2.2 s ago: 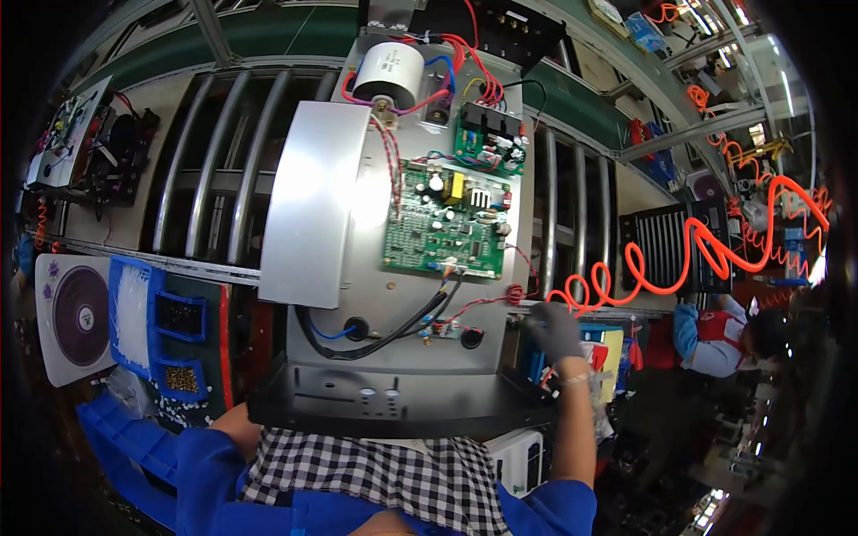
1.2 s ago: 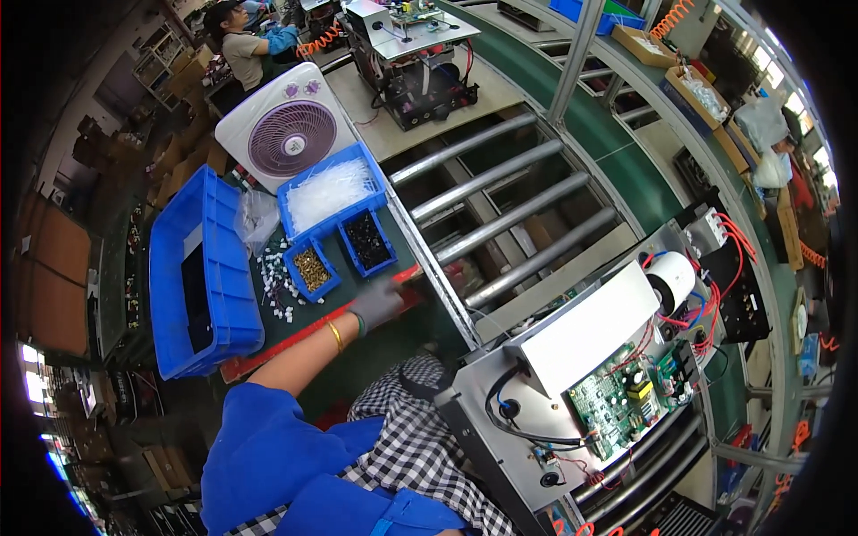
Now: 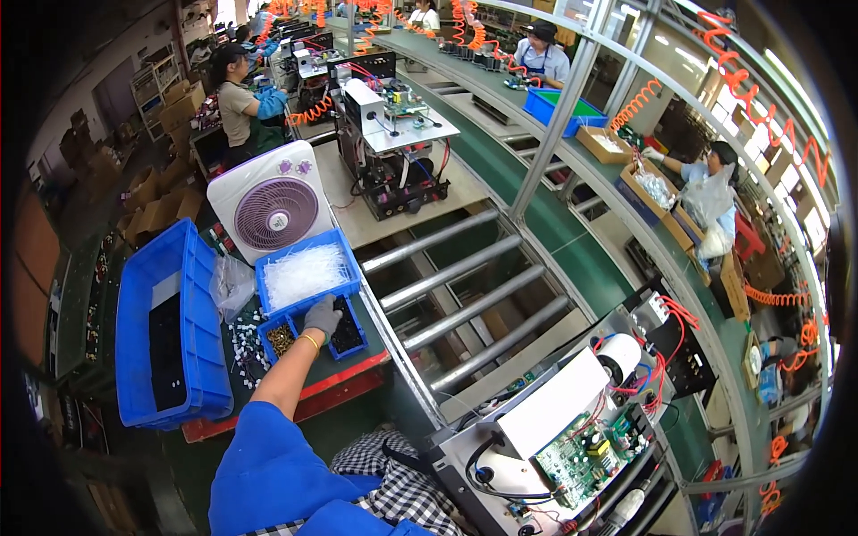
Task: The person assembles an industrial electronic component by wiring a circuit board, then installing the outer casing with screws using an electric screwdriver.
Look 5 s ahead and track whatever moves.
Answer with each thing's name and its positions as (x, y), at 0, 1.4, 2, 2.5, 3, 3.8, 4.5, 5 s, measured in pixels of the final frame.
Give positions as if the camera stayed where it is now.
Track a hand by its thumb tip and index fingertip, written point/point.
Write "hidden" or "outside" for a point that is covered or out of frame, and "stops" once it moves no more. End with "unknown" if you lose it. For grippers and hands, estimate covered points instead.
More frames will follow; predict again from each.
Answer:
pneumatic screwdriver with taped body: (625, 509) outside outside outside outside outside outside outside
left hand: (338, 311)/(333, 300) (608, 317)/(609, 329) (663, 524)/(646, 532) (647, 535)/outside (642, 534)/outside (630, 534)/outside outside outside
right hand: outside/(592, 533) outside outside outside outside outside outside outside

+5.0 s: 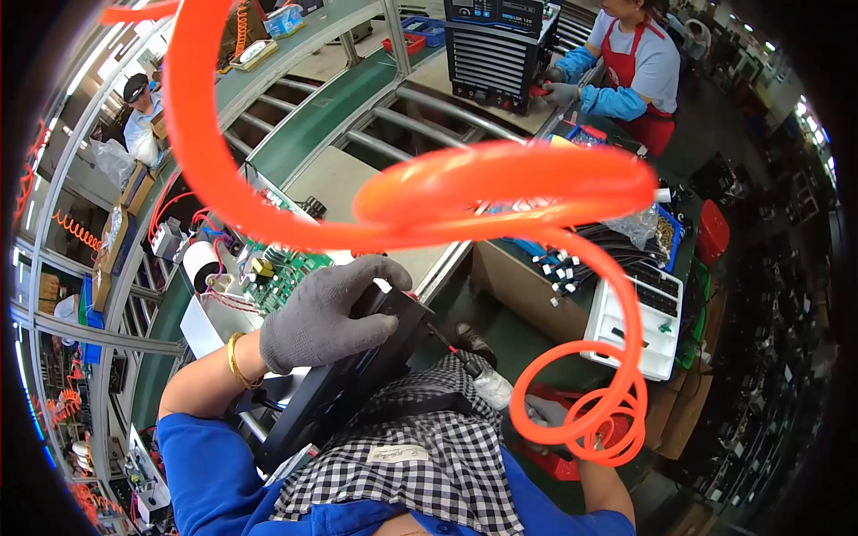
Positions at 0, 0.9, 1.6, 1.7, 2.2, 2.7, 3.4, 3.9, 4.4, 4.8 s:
pneumatic screwdriver with taped body: (493, 390) (506, 379) (509, 387) (515, 401) (505, 472) (479, 479) (456, 484) (438, 485) (421, 470) (415, 468)
left hand: (387, 323)/(397, 289) (259, 289)/(280, 266) (365, 469)/(382, 453) (379, 441)/(394, 425) (375, 449)/(403, 442) (362, 451)/(383, 441) (355, 442)/(370, 435) (339, 432)/(359, 422) (341, 422)/(354, 413) (348, 406)/(339, 399)
right hand: (534, 426)/(518, 420) (529, 415)/(525, 405) (540, 407)/(526, 408) (545, 421)/(528, 420) (540, 482)/(521, 477) (510, 491)/(499, 483) (483, 502)/(476, 490) (465, 496)/(462, 498) (446, 485)/(445, 484) (434, 487)/(433, 475)

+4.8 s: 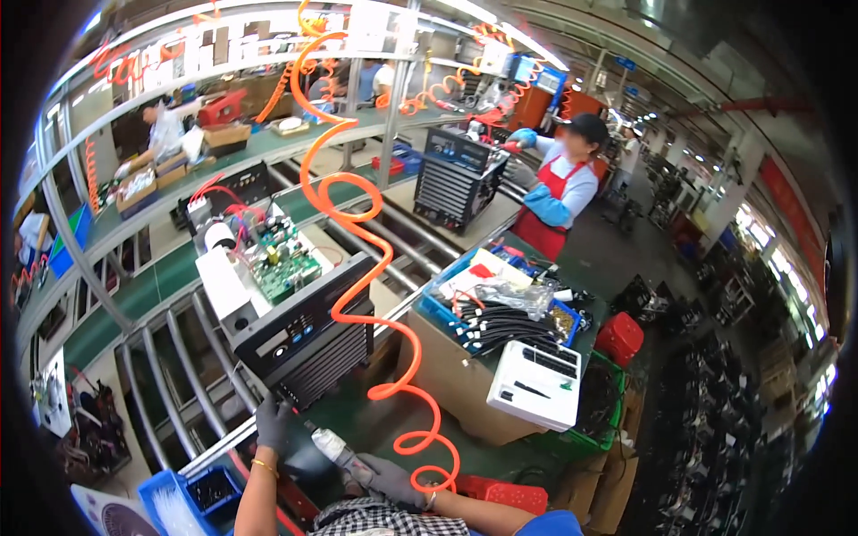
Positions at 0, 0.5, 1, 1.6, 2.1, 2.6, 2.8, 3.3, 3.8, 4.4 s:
pneumatic screwdriver with taped body: (338, 452) (333, 453) (334, 449) (337, 449) (360, 463) (364, 462) (364, 467) (374, 476) (405, 467) (406, 460)
small brass screw: hidden hidden hidden hidden hidden hidden hidden (268, 452) (331, 422) (335, 420)
left hand: (286, 402)/(278, 398) (287, 400)/(279, 402) (285, 408)/(273, 394) (224, 519)/(222, 516) outside outside outside/(225, 527) (265, 452)/(283, 453) (322, 416)/(341, 424) (329, 413)/(344, 420)
right hand: (354, 470)/(352, 469) (350, 462)/(349, 481) (360, 461)/(344, 478) (361, 453)/(342, 465) (381, 467)/(380, 482) (384, 475)/(388, 481) (389, 493)/(378, 469) (399, 492)/(392, 485) (429, 479)/(421, 480) (428, 474)/(418, 467)

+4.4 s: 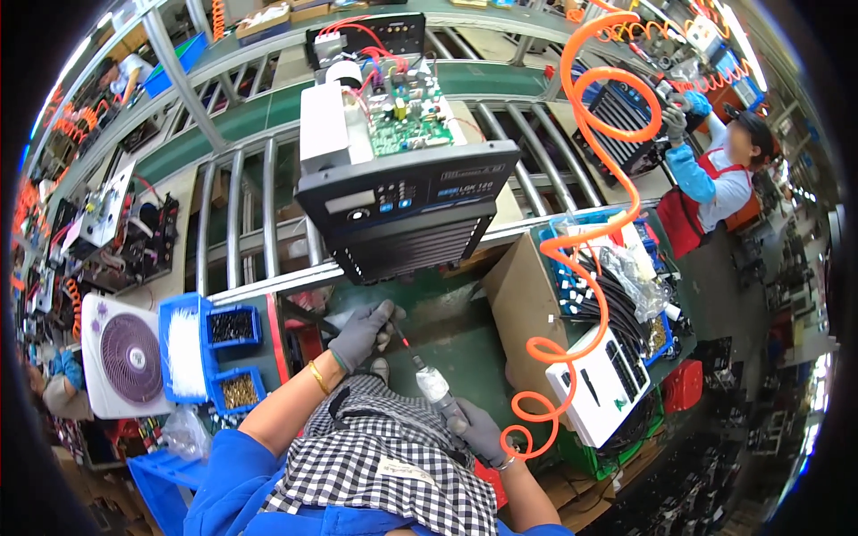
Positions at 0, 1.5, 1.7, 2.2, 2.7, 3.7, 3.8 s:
pneumatic screwdriver with taped body: (437, 391) (484, 300) (484, 281) (455, 279) (443, 268) (441, 258) (441, 258)
small brass screw: (390, 314) hidden (498, 217) (456, 220) (436, 215) hidden hidden
left hand: (387, 302)/(400, 316) (427, 287)/(422, 273) (418, 278)/(413, 264) (415, 267)/(427, 248) (413, 265)/(423, 246) (417, 300)/(418, 283) (413, 302)/(415, 287)
right hand: (448, 419)/(444, 403) (478, 327)/(482, 305) (480, 308)/(476, 285) (449, 303)/(451, 282) (434, 294)/(439, 267) (434, 280)/(442, 258) (434, 280)/(442, 259)

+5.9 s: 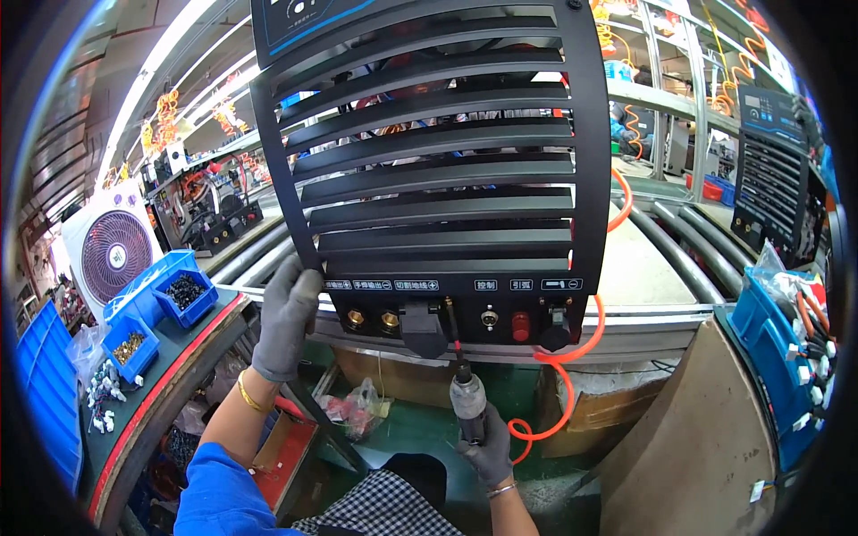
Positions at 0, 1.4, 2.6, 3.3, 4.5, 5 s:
pneumatic screwdriver with taped body: (468, 401) (458, 390) (385, 407) (372, 392) (369, 389) (415, 444)
left hand: (304, 267)/(318, 261) (286, 292)/(306, 286) (313, 301)/(331, 315) (314, 270)/(331, 259) (317, 274)/(341, 271) (315, 296)/(330, 311)
right hand: (447, 448)/(469, 402) (431, 435)/(460, 385) (390, 457)/(402, 409) (364, 436)/(383, 396) (358, 427)/(383, 391) (416, 476)/(438, 454)

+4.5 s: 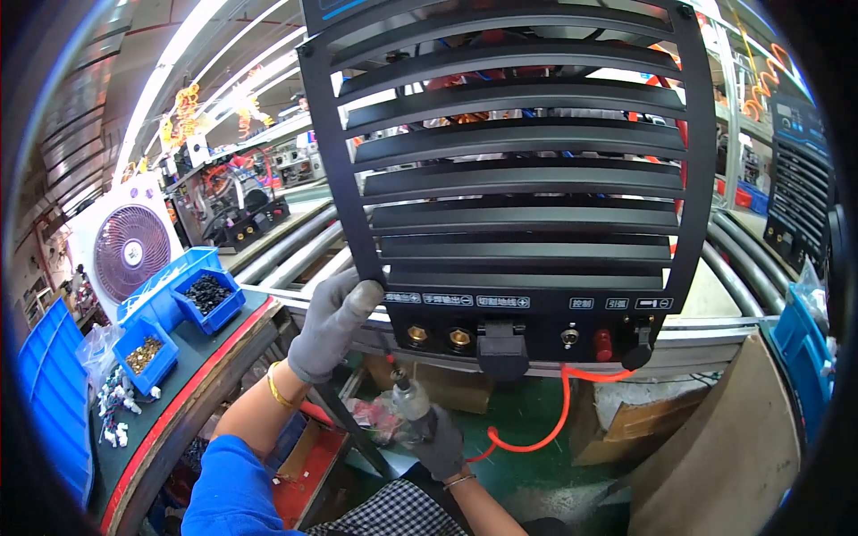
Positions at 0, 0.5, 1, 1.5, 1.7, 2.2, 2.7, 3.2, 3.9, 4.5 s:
pneumatic screwdriver with taped body: (412, 402) (458, 459) (640, 440) (680, 413) (695, 400) (730, 368) (730, 368) (730, 368) (730, 368) hidden
open welding machine chassis with black panels: (509, 181) (509, 181) (509, 181) (509, 181) (523, 110) (515, 195) (505, 168) (505, 174) (545, 206) (531, 178)
left hand: (373, 284)/(394, 279) (369, 309)/(380, 323) (392, 344)/(388, 360) outside/(297, 51) outside/(321, 30) outside/(304, 40) (338, 80)/(365, 91) (345, 75)/(355, 85) outside (514, 90)/(522, 88)
right hand: (395, 440)/(424, 403) (455, 490)/(477, 467) (634, 464)/(641, 473) (690, 405)/(705, 420) (696, 407)/(711, 408) (702, 255)/(672, 273) (631, 134)/(603, 171) (652, 89)/(658, 91) (706, 89)/(717, 90) (700, 93)/(708, 82)

